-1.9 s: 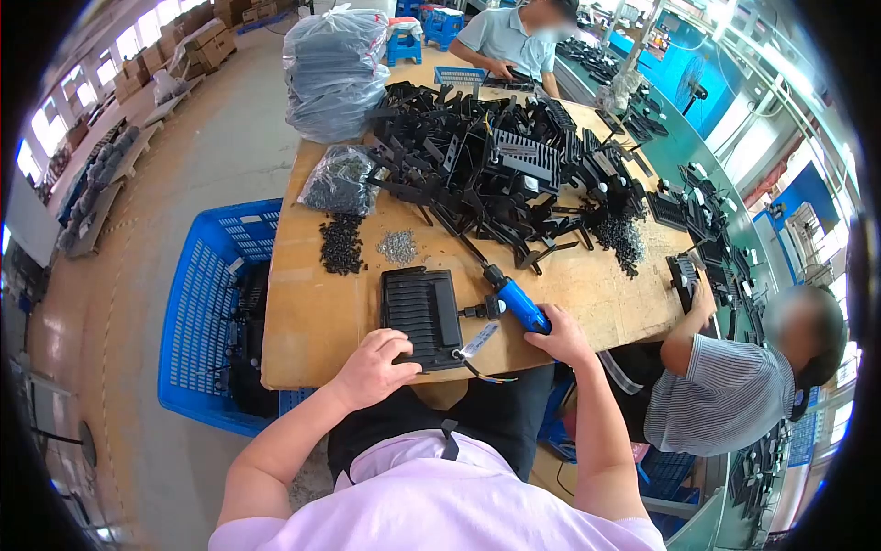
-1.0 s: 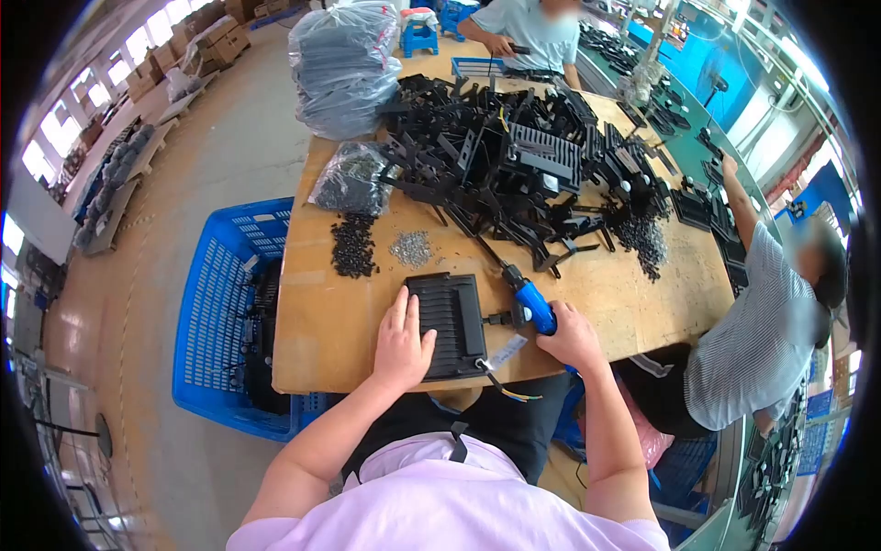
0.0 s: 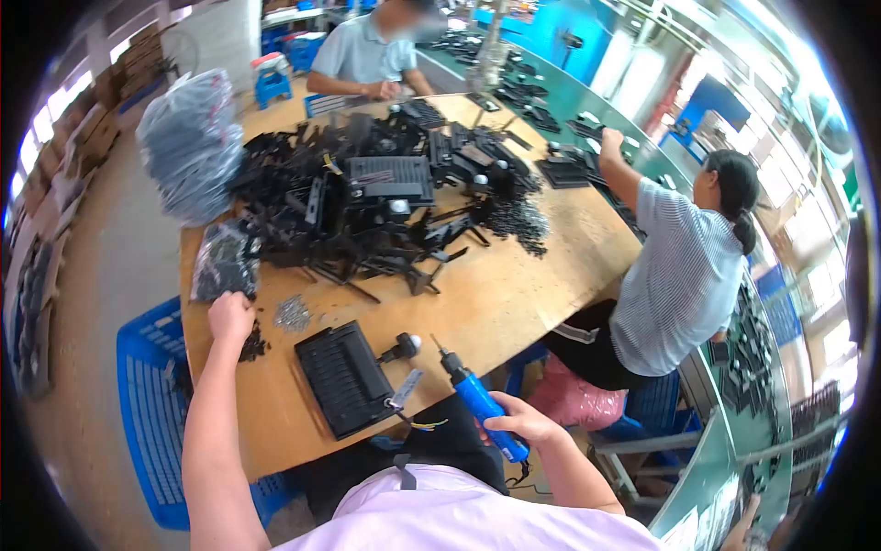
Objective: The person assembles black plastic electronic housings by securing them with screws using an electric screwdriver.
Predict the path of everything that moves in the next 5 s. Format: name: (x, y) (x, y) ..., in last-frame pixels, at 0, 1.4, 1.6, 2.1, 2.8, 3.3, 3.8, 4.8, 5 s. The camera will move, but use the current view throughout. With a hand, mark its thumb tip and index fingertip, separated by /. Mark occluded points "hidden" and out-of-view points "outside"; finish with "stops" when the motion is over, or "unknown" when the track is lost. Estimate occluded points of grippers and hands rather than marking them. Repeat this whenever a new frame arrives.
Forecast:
blue electric screwdriver: (479, 401) (460, 454) (467, 460) (506, 462) (487, 456) (487, 450) (483, 448) (463, 449) (449, 452)
black finned housing with sensor: (344, 377) (344, 377) (344, 377) (349, 375) (376, 360) (378, 366) (377, 366) stops
small black screw: hidden (371, 404) (377, 412) (434, 400) (429, 406) (431, 400) (429, 396) (397, 396) (371, 401)
left hand: (247, 308)/(245, 308) (359, 407)/(367, 398) (363, 417)/(374, 408) (375, 439)/(368, 391) (397, 399)/(386, 369) (380, 374)/(385, 367) (373, 382)/(380, 373) (328, 377)/(332, 367) (333, 390)/(341, 383)
right hand: (484, 425)/(476, 406) (476, 497)/(451, 445) (485, 500)/(454, 456) (523, 499)/(495, 460) (492, 484)/(476, 452) (493, 480)/(478, 450) (488, 477)/(475, 447) (471, 481)/(456, 444) (461, 487)/(442, 444)

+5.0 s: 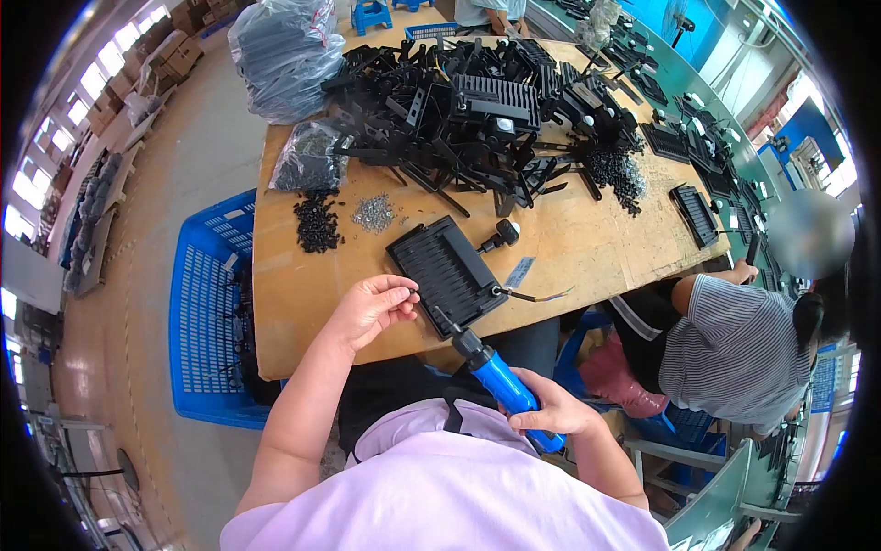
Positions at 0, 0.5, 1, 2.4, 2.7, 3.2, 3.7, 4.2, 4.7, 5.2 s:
blue electric screwdriver: (505, 384) (498, 388) (513, 391) (531, 397) (527, 396) stops
black U-shaped bracket: (412, 285) (412, 285) (412, 285) (433, 277) (429, 278) (413, 289) stops
small black screw: (439, 310) (424, 313) (441, 315) (483, 319) (478, 317) stops
left hand: (402, 291)/(412, 286) (412, 311)/(421, 309) (428, 314)/(443, 308) (468, 329)/(470, 323) (464, 330)/(465, 323) (353, 247)/(352, 237) (368, 241)/(366, 241) (464, 309)/(462, 306) (466, 314)/(466, 310) (470, 320)/(471, 313)
right hand: (507, 425)/(498, 375) (499, 430)/(490, 376) (515, 432)/(500, 383) (527, 426)/(520, 391) (524, 426)/(518, 387) (522, 425)/(514, 387) stops

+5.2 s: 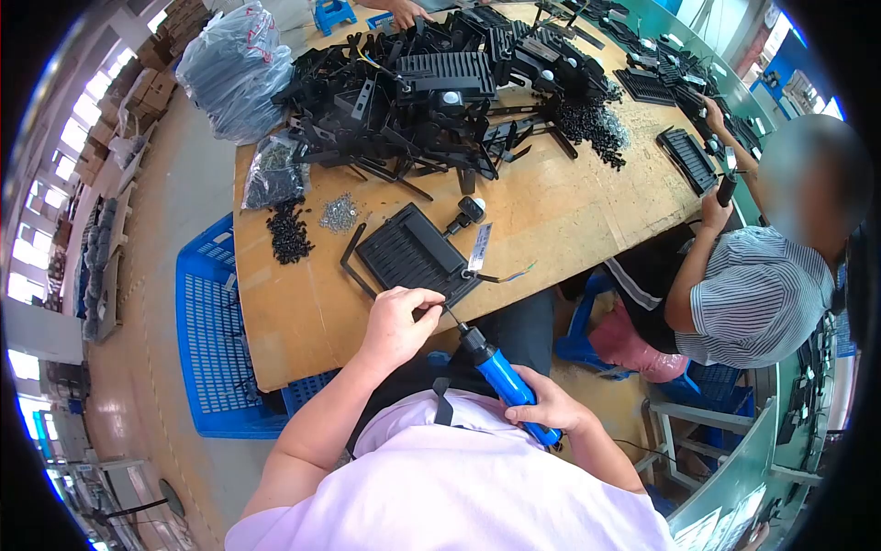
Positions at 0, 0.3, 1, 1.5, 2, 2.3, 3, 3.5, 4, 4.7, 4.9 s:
blue electric screwdriver: (507, 382) (507, 382) (510, 380) (510, 379) (512, 378) (512, 376) (515, 371) (519, 363) (520, 366) (565, 373) (562, 371)
black U-shaped bracket: (363, 287) (367, 287) (382, 272) (381, 275) (379, 274) hidden hidden hidden hidden (374, 279) (377, 272)
left hand: (437, 310)/(438, 302) (440, 316)/(442, 303) (448, 312)/(453, 300) (440, 317)/(446, 305) (437, 309)/(439, 294) (426, 245)/(418, 214) (432, 250)/(427, 216) (434, 251)/(429, 216) (431, 249)/(425, 215) (395, 300)/(375, 290) (381, 282)/(369, 290)
right hand: (504, 417)/(499, 374) (505, 417)/(501, 374) (506, 411)/(501, 373) (507, 412)/(502, 369) (508, 411)/(502, 371) (519, 401)/(503, 372) (520, 391)/(502, 372) (536, 370)/(504, 374) (524, 397)/(507, 365) (551, 411)/(559, 366) (546, 407)/(556, 365)

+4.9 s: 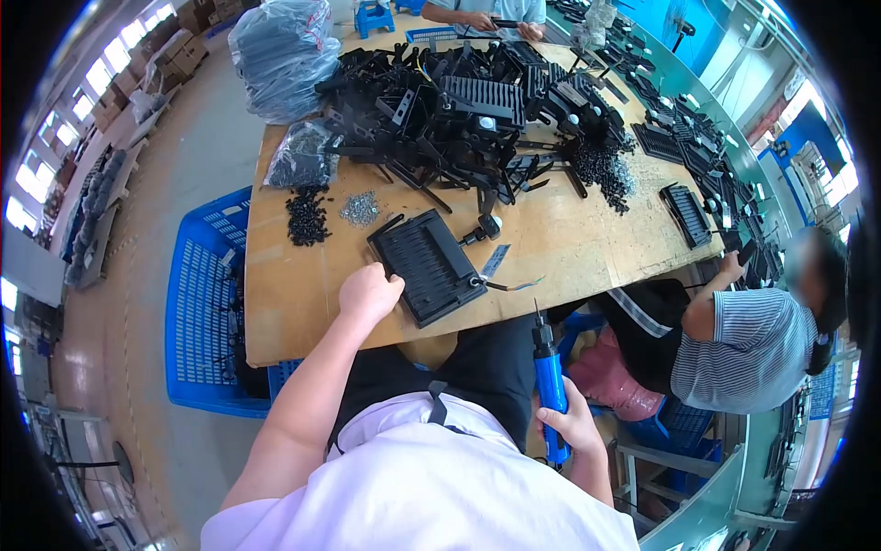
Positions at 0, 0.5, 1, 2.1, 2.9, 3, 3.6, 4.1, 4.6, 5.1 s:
blue electric screwdriver: (551, 384) (554, 383) (530, 370) (522, 368) (488, 386) (489, 388) (499, 391) (506, 378) (508, 373) (492, 397)
black finned housing with sensor: (428, 266) (379, 278) (374, 285) (366, 296) stops
black U-shaped bracket: (388, 270) (367, 239) hidden (392, 273) stops
small black screw: hidden hidden hidden hidden (421, 302) (423, 306) (431, 312) (450, 294) (457, 289) (423, 338)
left hand: (393, 278)/(379, 285) (352, 254)/(347, 254) (385, 322)/(417, 257) (338, 198)/(336, 193) (412, 304)/(418, 300) (414, 308)/(419, 303) (418, 315)/(428, 311) (381, 214)/(380, 208) (391, 210)/(387, 208) (374, 303)/(375, 300)
right hand: (534, 415)/(544, 379) (538, 411)/(548, 380) (517, 401)/(526, 368) (507, 401)/(518, 364) (482, 435)/(484, 374) (485, 437)/(485, 376) (496, 437)/(491, 381) (509, 417)/(497, 379) (506, 408)/(497, 372) (492, 433)/(485, 389)

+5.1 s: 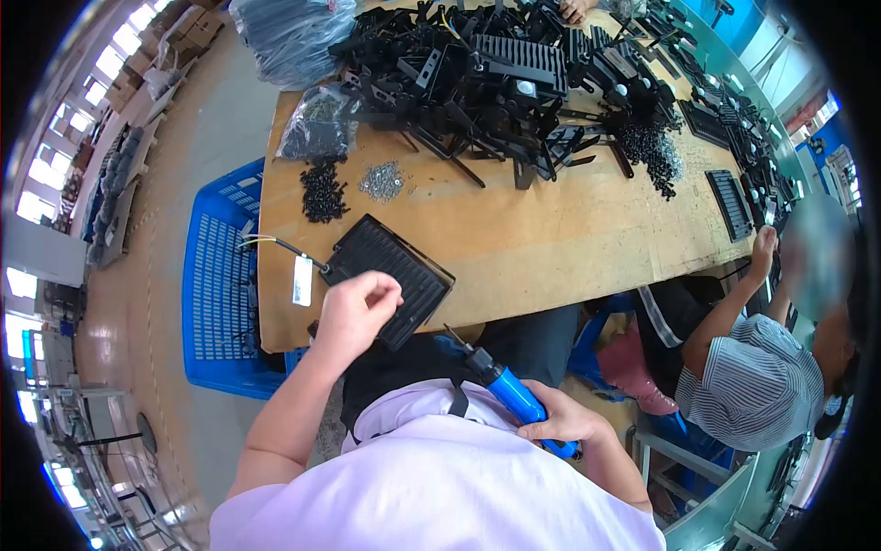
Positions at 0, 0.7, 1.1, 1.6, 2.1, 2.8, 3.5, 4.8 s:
blue electric screwdriver: (518, 397) (505, 394) (503, 391) (502, 391) (501, 392) (504, 388) (500, 385) (494, 388)
small black screw: (447, 328) (428, 324) (428, 322) (429, 321) (430, 321) (429, 320) hidden hidden
left hand: (394, 293)/(396, 289) (418, 319)/(417, 319) (418, 315)/(417, 315) (420, 317)/(417, 318) (416, 319)/(421, 317) (411, 303)/(423, 287) (419, 280)/(434, 269) (417, 280)/(433, 267)
right hand: (514, 438)/(510, 386) (499, 431)/(494, 380) (497, 429)/(490, 379) (499, 427)/(488, 380) (499, 427)/(488, 380) (503, 423)/(490, 380) (500, 420)/(487, 375) (491, 420)/(481, 387)

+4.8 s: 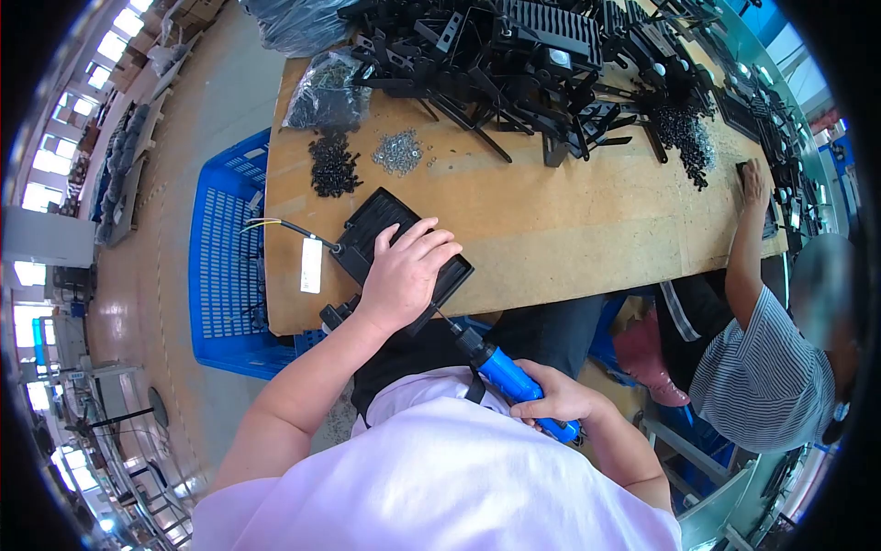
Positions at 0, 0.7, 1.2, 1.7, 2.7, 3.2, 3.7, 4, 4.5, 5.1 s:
blue electric screwdriver: (513, 380) (517, 371) (520, 369) (549, 386) (515, 339) (537, 333) (570, 277) (573, 287) stops
black finned housing with sensor: (401, 258) (400, 253) (400, 260) (397, 262) (266, 301) (278, 277) hidden hidden hidden hidden
black finned housing with sensor: (551, 32) (551, 32) (551, 32) (551, 32) (551, 32) (551, 32) (551, 32) (556, 33) outside (378, 247)
left hand: (436, 263)/(454, 249) (435, 258)/(452, 242) (441, 262)/(451, 237) (430, 273)/(444, 243) (248, 322)/(255, 319) (261, 294)/(270, 296) (390, 69)/(376, 47) (515, 21)/(495, 25) outside (426, 160)/(422, 185)
right hand: (509, 416)/(499, 378) (526, 395)/(498, 383) (517, 414)/(516, 358) (538, 428)/(545, 380) (500, 371)/(514, 331) (514, 362)/(534, 337) (555, 299)/(557, 290) (560, 307)/(558, 295) (570, 307)/(563, 289) (573, 303)/(566, 280)

